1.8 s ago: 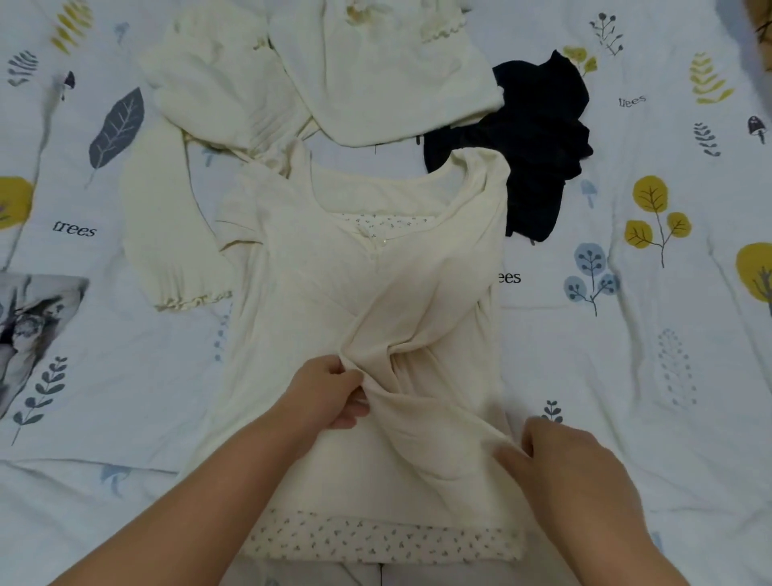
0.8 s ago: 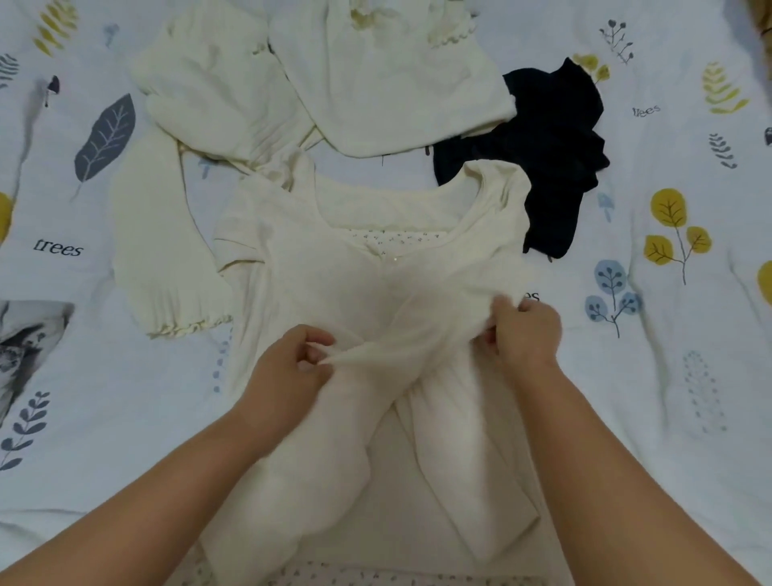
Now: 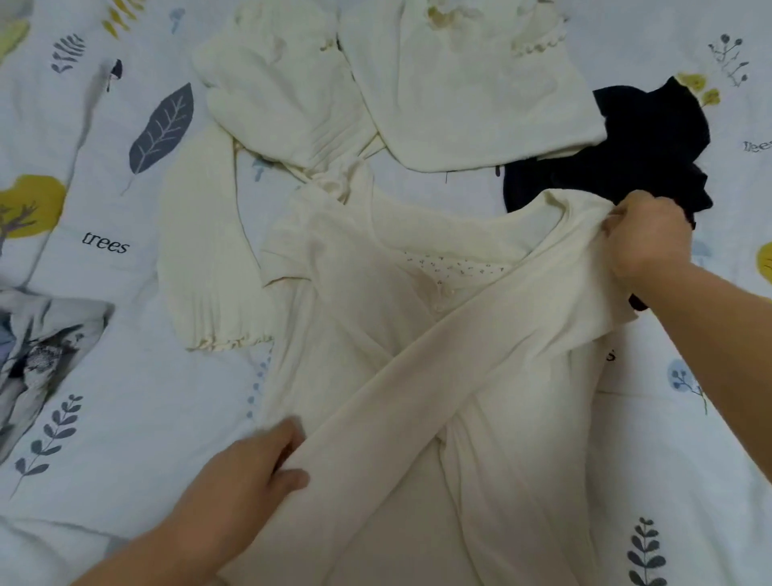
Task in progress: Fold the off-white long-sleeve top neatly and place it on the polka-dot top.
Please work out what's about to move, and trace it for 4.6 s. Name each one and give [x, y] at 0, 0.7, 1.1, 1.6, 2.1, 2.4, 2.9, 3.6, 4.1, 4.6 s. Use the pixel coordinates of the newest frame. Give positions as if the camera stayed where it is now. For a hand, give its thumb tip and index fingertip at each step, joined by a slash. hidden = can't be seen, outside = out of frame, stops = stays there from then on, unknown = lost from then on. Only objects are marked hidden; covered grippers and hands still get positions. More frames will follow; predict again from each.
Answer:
off-white long-sleeve top: [428, 405] [419, 421] [419, 423] [428, 448] [439, 371] [447, 349] [453, 298] [453, 308] [428, 449] [434, 431]
left hand: [313, 461]/[303, 450] [307, 461]/[323, 415] [169, 535]/[281, 482] outside/[277, 571] [298, 340]/[303, 347] [303, 300]/[320, 293] [318, 226]/[284, 191] [302, 314]/[287, 270] [292, 374]/[254, 408] [304, 311]/[273, 277]
right hand: [621, 215]/[628, 214] [477, 372]/[476, 316] outside/[533, 535] outside [594, 420]/[557, 410] [593, 383]/[581, 352] [581, 283]/[620, 273] [572, 367]/[573, 365] [592, 424]/[616, 418] [598, 369]/[633, 342]

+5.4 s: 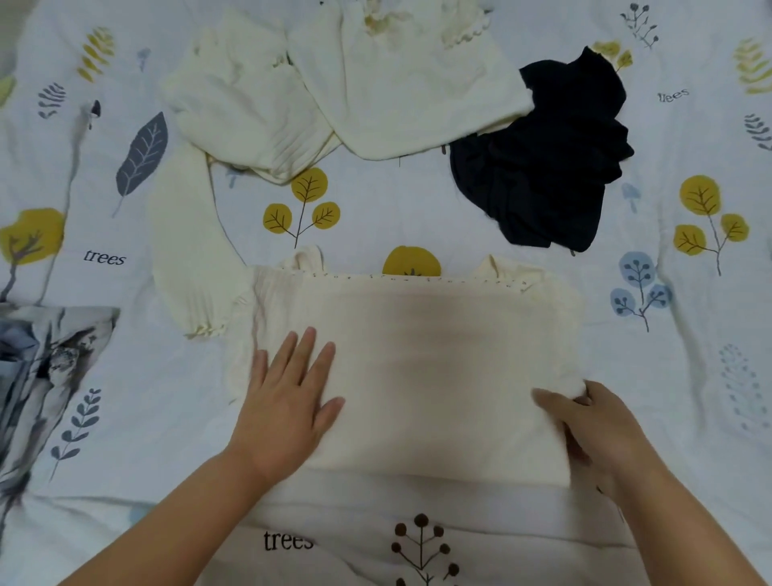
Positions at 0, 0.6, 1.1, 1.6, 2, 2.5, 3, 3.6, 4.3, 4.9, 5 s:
off-white long-sleeve top: [408, 377] [318, 351] [318, 362] [295, 361] [306, 363] [305, 378] [183, 477] hidden hidden outside outside
left hand: [339, 385]/[322, 359] [241, 336]/[273, 339] [282, 325]/[277, 286] [257, 324]/[231, 273] [286, 363]/[265, 322] [273, 396]/[247, 314] [132, 483]/[38, 314] unknown
right hand: [527, 393]/[535, 392] [276, 392]/[269, 334] [352, 499]/[335, 428] [320, 404]/[320, 362] [323, 409]/[356, 359] [327, 402]/[361, 332] [266, 479]/[279, 324] unknown

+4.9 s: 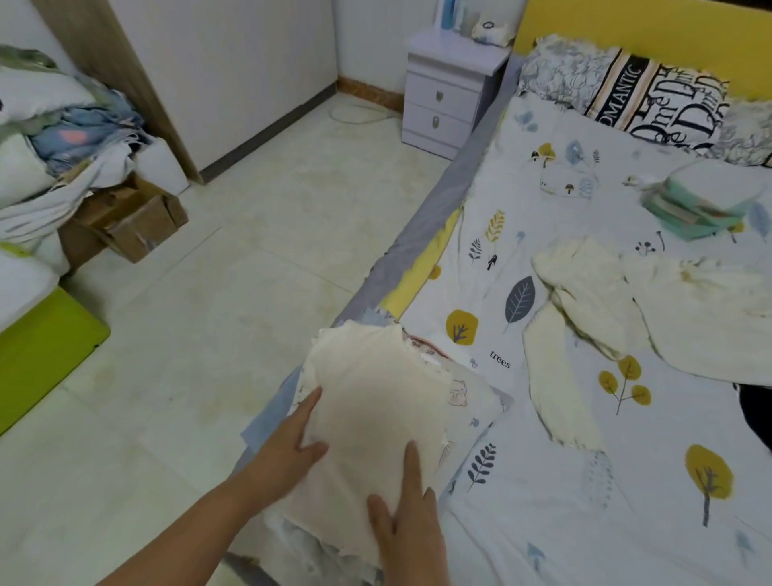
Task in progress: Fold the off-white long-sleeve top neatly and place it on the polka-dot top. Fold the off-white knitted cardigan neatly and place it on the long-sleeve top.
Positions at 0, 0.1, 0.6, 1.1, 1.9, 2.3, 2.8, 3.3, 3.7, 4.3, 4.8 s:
off-white long-sleeve top: [365, 435] [364, 434] [380, 424] stops
off-white knitted cardigan: [706, 317] [706, 317] [706, 317] [706, 317] [706, 317] [706, 317] [715, 342] outside outside outside outside
left hand: [332, 436]/[317, 381] [330, 430]/[315, 376] [353, 426]/[362, 393] [596, 466]/[621, 471] [695, 395]/[707, 384] [671, 354]/[696, 330] [701, 365]/[689, 366] outside outside outside unknown
right hand: [371, 480]/[427, 431] [376, 478]/[426, 427] [471, 493]/[473, 459] outside/[756, 529] outside [739, 383]/[740, 348] [721, 416]/[719, 413] outside outside unknown

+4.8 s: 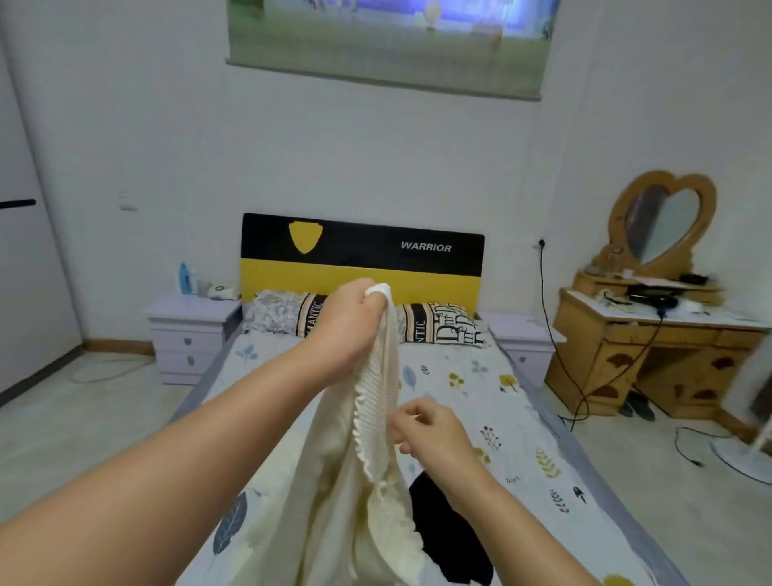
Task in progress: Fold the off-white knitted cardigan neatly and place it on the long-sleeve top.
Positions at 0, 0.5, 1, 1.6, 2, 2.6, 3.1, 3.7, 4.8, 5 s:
off-white knitted cardigan: [350, 483] [350, 521] [372, 544] [392, 572] outside outside outside outside outside outside
left hand: [375, 288]/[377, 309] [267, 341]/[258, 340] [274, 377]/[262, 398] [277, 426]/[271, 442] [275, 439]/[273, 461] [318, 523]/[317, 536] [323, 503]/[317, 510] [291, 550]/[287, 551] outside outside
right hand: [388, 418]/[392, 429] [478, 376]/[478, 403] [494, 449]/[482, 437] [552, 457]/[553, 481] [655, 475]/[646, 496] [518, 529]/[519, 542] [449, 509]/[450, 520] [453, 567]/[455, 569] outside outside

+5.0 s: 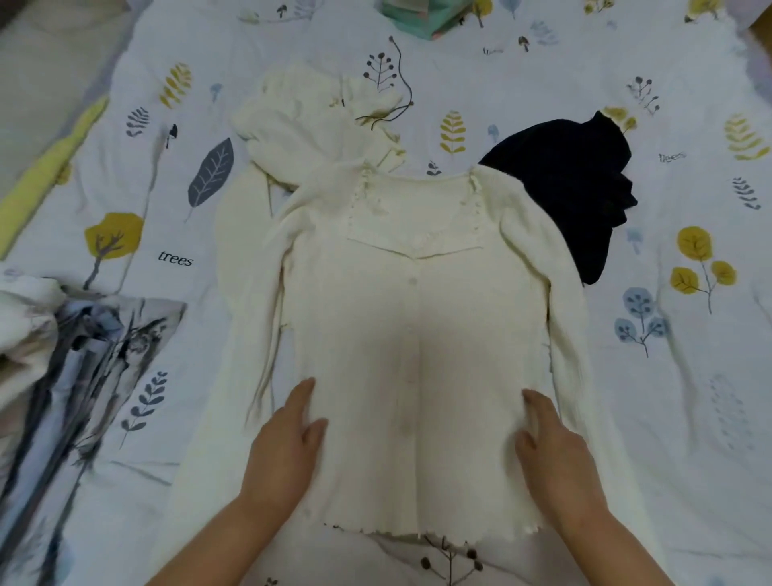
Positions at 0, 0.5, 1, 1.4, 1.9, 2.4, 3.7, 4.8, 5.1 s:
off-white knitted cardigan: [413, 356] [418, 389] [417, 381] [430, 374] [422, 376] [418, 376] [466, 392] [414, 387] [412, 385]
left hand: [321, 410]/[309, 368] [290, 411]/[279, 392] [246, 363]/[243, 370] [422, 307]/[440, 306] [322, 275]/[294, 274] [303, 267]/[290, 254] [543, 337]/[547, 369] [336, 398]/[339, 413] [341, 433]/[351, 407]
right hand: [523, 428]/[523, 383] [476, 428]/[491, 388] [417, 427]/[433, 391] [410, 399]/[411, 362] [411, 434]/[475, 392] [506, 434]/[519, 427] [656, 394]/[656, 394] [430, 367]/[432, 393] [453, 325]/[469, 319]

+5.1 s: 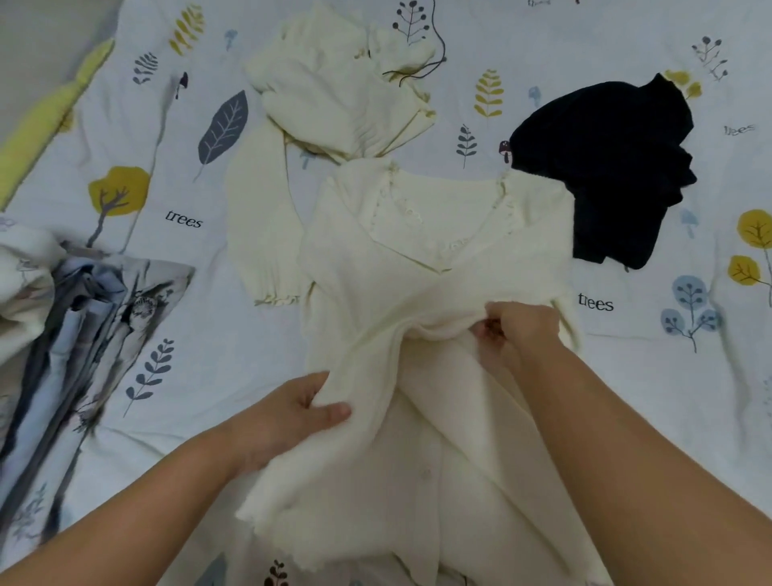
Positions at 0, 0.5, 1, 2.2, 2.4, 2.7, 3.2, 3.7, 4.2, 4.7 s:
off-white knitted cardigan: [434, 369] [441, 360] [437, 340] [440, 368] [438, 370] [451, 366] [453, 244] [448, 255] [453, 265] [444, 354]
left hand: [360, 418]/[367, 389] [379, 348]/[366, 344] [396, 298]/[388, 304] [246, 462]/[346, 391] [247, 484]/[336, 415] [334, 433]/[358, 403] [331, 179]/[343, 195] [332, 212]/[299, 201] [334, 234]/[317, 221] [320, 280]/[303, 290]
right hand: [481, 307]/[498, 301] [582, 249]/[591, 208] [572, 206]/[572, 192] [660, 542]/[545, 450] [644, 561]/[545, 467] [596, 475]/[543, 463] [581, 217]/[583, 209] [588, 245]/[593, 247] [568, 265]/[571, 279] [581, 311]/[588, 321]

